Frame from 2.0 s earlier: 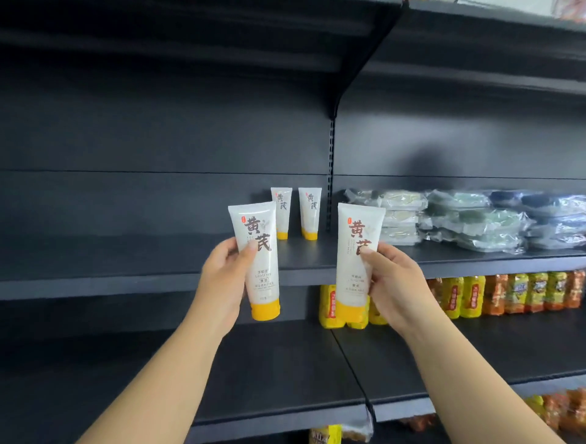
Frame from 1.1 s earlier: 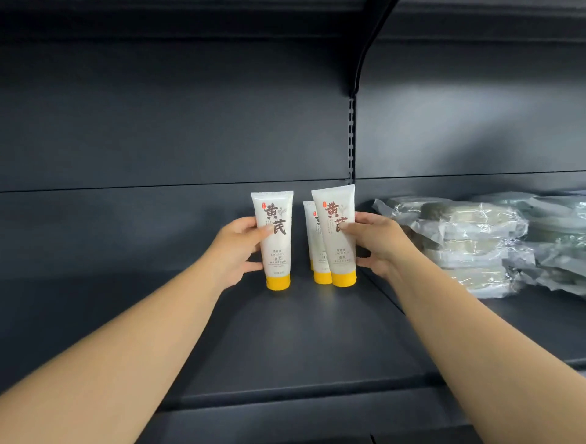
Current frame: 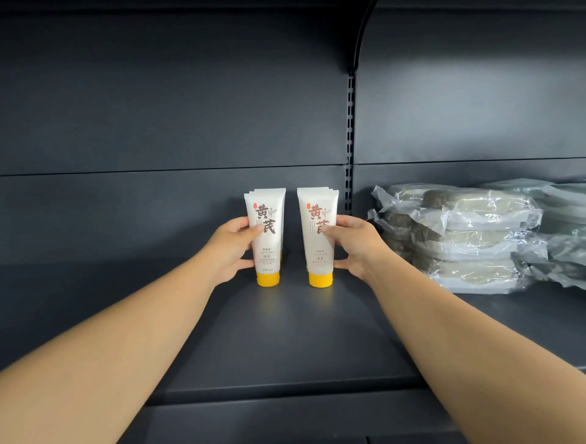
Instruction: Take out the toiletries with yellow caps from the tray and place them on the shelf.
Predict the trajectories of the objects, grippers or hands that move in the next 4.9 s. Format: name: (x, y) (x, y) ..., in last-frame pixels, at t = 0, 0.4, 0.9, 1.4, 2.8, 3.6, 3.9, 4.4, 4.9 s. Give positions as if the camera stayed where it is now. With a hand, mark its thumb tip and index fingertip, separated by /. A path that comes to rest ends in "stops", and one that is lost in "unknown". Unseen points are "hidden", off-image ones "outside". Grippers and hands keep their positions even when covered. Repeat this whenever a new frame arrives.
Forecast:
left hand: (262, 225)/(265, 220) (263, 226)/(267, 224) (251, 242)/(250, 243) outside unknown
right hand: (322, 229)/(317, 221) (324, 230)/(320, 225) (324, 237)/(328, 232) outside unknown

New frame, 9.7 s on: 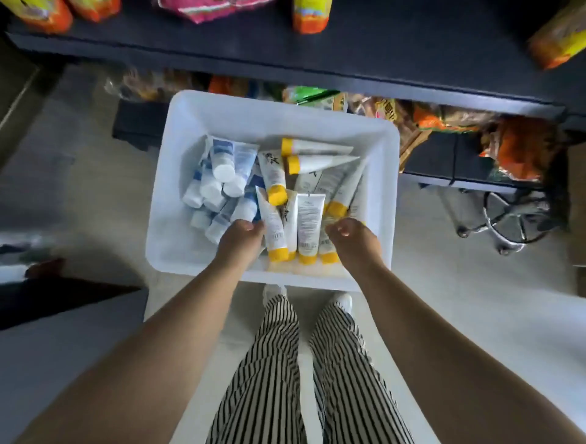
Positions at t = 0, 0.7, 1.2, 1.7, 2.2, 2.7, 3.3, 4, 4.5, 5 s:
white tube with yellow cap: (272, 224) (263, 229) outside hidden hidden hidden hidden hidden hidden hidden
white tube with yellow cap: (309, 227) (334, 209) outside hidden hidden hidden hidden hidden hidden hidden
left hand: (263, 217)/(261, 238) (265, 217)/(267, 231) outside unknown
right hand: (329, 222)/(331, 227) (329, 205)/(334, 205) outside unknown

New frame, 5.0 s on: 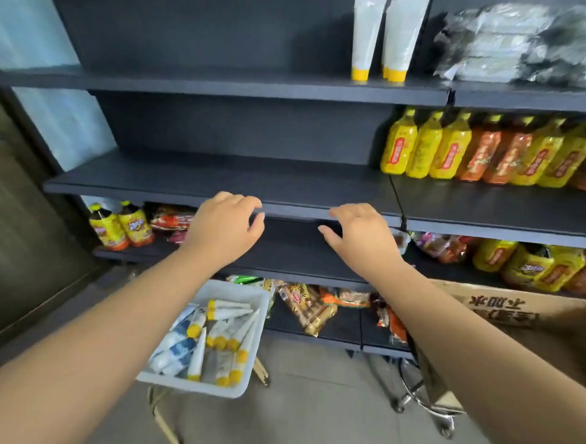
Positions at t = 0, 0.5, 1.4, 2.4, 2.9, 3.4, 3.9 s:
white tube with yellow cap: (197, 355) (197, 355) (202, 345) (185, 335) (175, 234) (204, 103) (321, 41)
white tube with yellow cap: (242, 331) (242, 331) (242, 327) (232, 320) (216, 220) (257, 99) (418, 38)
left hand: (261, 207)/(259, 197) (163, 290)/(164, 291) (207, 353)/(194, 354) (191, 329)/(193, 335) (178, 229)/(186, 230) (215, 101)/(220, 96) (327, 46)/(330, 33)
right hand: (320, 221)/(328, 204) (218, 288)/(230, 286) (238, 324)/(244, 332) (236, 323)/(230, 327) (227, 227)/(213, 221) (269, 105)/(260, 98) (422, 49)/(418, 31)

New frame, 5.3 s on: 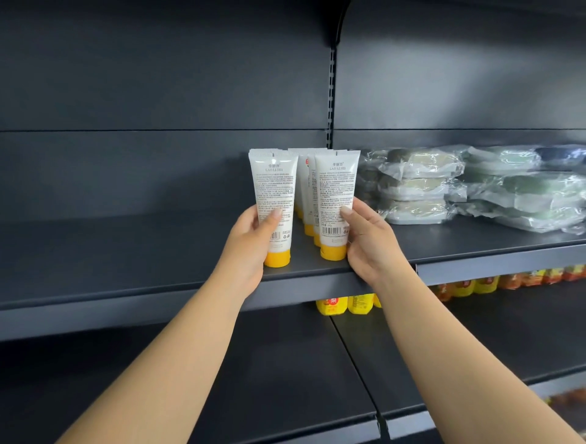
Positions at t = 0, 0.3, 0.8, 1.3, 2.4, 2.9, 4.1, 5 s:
left hand: (279, 209)/(277, 197) (270, 217)/(265, 207) outside unknown
right hand: (338, 210)/(329, 193) (362, 212)/(366, 202) outside/(404, 381) unknown

